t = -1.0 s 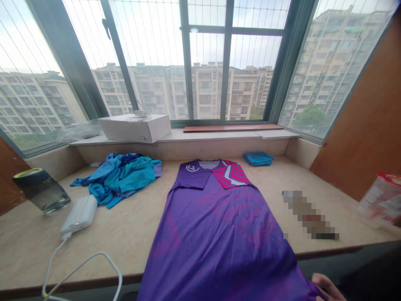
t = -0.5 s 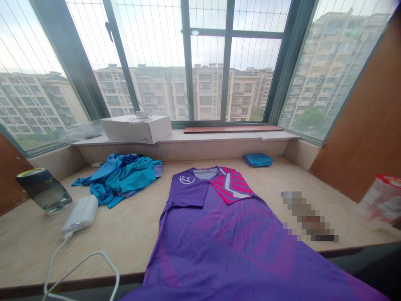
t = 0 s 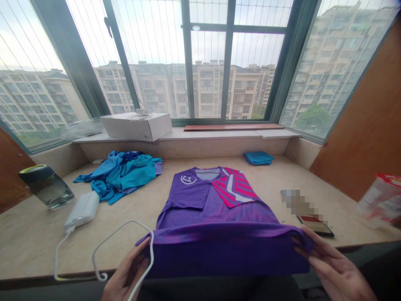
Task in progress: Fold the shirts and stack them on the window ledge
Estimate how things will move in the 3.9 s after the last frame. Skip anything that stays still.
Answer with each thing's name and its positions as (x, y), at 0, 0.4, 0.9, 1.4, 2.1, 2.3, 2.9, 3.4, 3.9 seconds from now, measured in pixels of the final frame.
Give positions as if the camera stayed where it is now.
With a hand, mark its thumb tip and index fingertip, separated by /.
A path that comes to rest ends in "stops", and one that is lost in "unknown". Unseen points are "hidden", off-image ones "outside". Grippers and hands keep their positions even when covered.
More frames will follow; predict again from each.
purple T-shirt with pink striped sleeve: (221, 224) (216, 221) (212, 190) (206, 190) (209, 185) (214, 196) (208, 216) (212, 208) (211, 209)
right hand: (312, 255)/(306, 234) (276, 220)/(273, 218) (242, 169)/(242, 164) (247, 207)/(241, 198) (260, 195)/(256, 193) (271, 189)/(268, 187) (246, 157)/(244, 155) (248, 212)/(241, 207) (245, 210)/(240, 210)

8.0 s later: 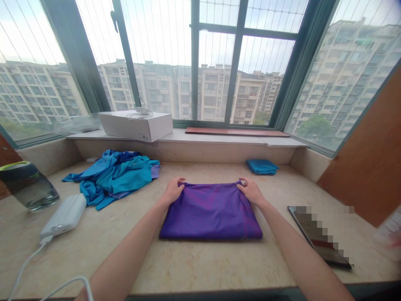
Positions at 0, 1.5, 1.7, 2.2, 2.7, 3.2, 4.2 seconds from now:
purple T-shirt with pink striped sleeve: (211, 212) (227, 210) (215, 205) (220, 199) (216, 203) (217, 210) (215, 213)
left hand: (184, 184)/(187, 180) (211, 214)/(216, 215) (215, 224)/(221, 227) (205, 206)/(205, 210) (208, 206)/(211, 208) (207, 206)/(205, 210) (198, 203)/(197, 205)
right hand: (237, 183)/(237, 177) (228, 196)/(228, 187) (219, 197)/(216, 189) (208, 217)/(204, 212) (221, 194)/(219, 203) (220, 195)/(215, 203) (231, 194)/(227, 194)

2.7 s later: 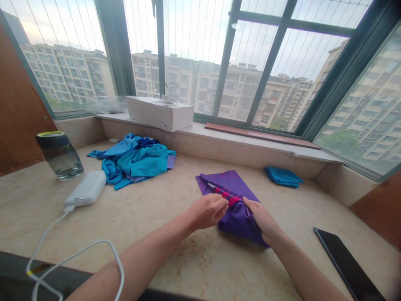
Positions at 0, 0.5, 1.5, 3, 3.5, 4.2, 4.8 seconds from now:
purple T-shirt with pink striped sleeve: (235, 206) (234, 213) (232, 216) (224, 214) (223, 195) (225, 184) (236, 189)
left hand: (226, 208)/(228, 210) (223, 207)/(220, 211) (213, 202)/(211, 203) (179, 178)/(186, 179) (192, 186)/(195, 187) (195, 192)/(196, 193) (219, 210)/(219, 212)
right hand: (241, 198)/(236, 207) (241, 199)/(233, 206) (254, 200)/(247, 198) (225, 276)/(223, 259) (234, 227)/(229, 229) (254, 202)/(251, 206) (225, 222)/(222, 202)

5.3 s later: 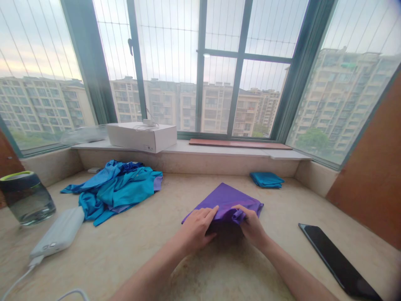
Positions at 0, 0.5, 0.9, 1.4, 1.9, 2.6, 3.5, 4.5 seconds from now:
purple T-shirt with pink striped sleeve: (226, 206) (226, 206) (217, 220) (210, 216) (210, 217) (215, 206) (211, 200) (217, 225)
left hand: (215, 235)/(220, 208) (196, 200)/(199, 198) (197, 198)/(193, 188) (186, 203)/(189, 190) (191, 209)/(194, 207) (200, 221)/(210, 217) (208, 229)/(215, 216) (206, 217)/(205, 201)
right hand: (234, 214)/(229, 215) (242, 200)/(240, 209) (237, 206)/(238, 211) (233, 201)/(233, 190) (229, 215)/(223, 216) (229, 231)/(220, 224) (226, 215)/(223, 219) (230, 210)/(232, 198)

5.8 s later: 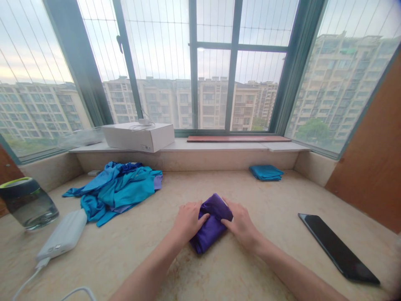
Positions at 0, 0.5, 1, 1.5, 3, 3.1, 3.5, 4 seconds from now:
purple T-shirt with pink striped sleeve: (211, 223) (214, 226) (226, 235) (228, 226) (211, 220) (210, 210) (215, 210) (224, 212)
left hand: (207, 214)/(204, 203) (218, 216)/(216, 208) (215, 204)/(225, 207) (223, 213)/(221, 202) (206, 198)/(209, 196) (197, 192)/(202, 192) (201, 194)/(209, 189) (215, 205)/(200, 186)
right hand: (224, 219)/(220, 199) (226, 214)/(221, 207) (230, 204)/(233, 191) (230, 204)/(218, 206) (218, 226)/(213, 206) unknown

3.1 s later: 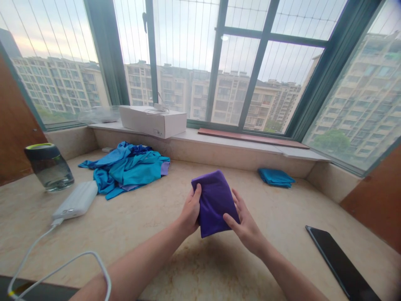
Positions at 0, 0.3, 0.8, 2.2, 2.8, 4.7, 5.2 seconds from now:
purple T-shirt with pink striped sleeve: (216, 203) (221, 204) (230, 208) (240, 218) (259, 181) (281, 173) (281, 173)
blue T-shirt with white logo: (118, 154) (118, 154) (118, 154) (118, 154) (118, 154) hidden (183, 197)
left hand: (203, 184)/(207, 184) (207, 186)/(215, 182) (221, 199)/(206, 178) (231, 215)/(232, 214) (220, 197)/(216, 211) unknown

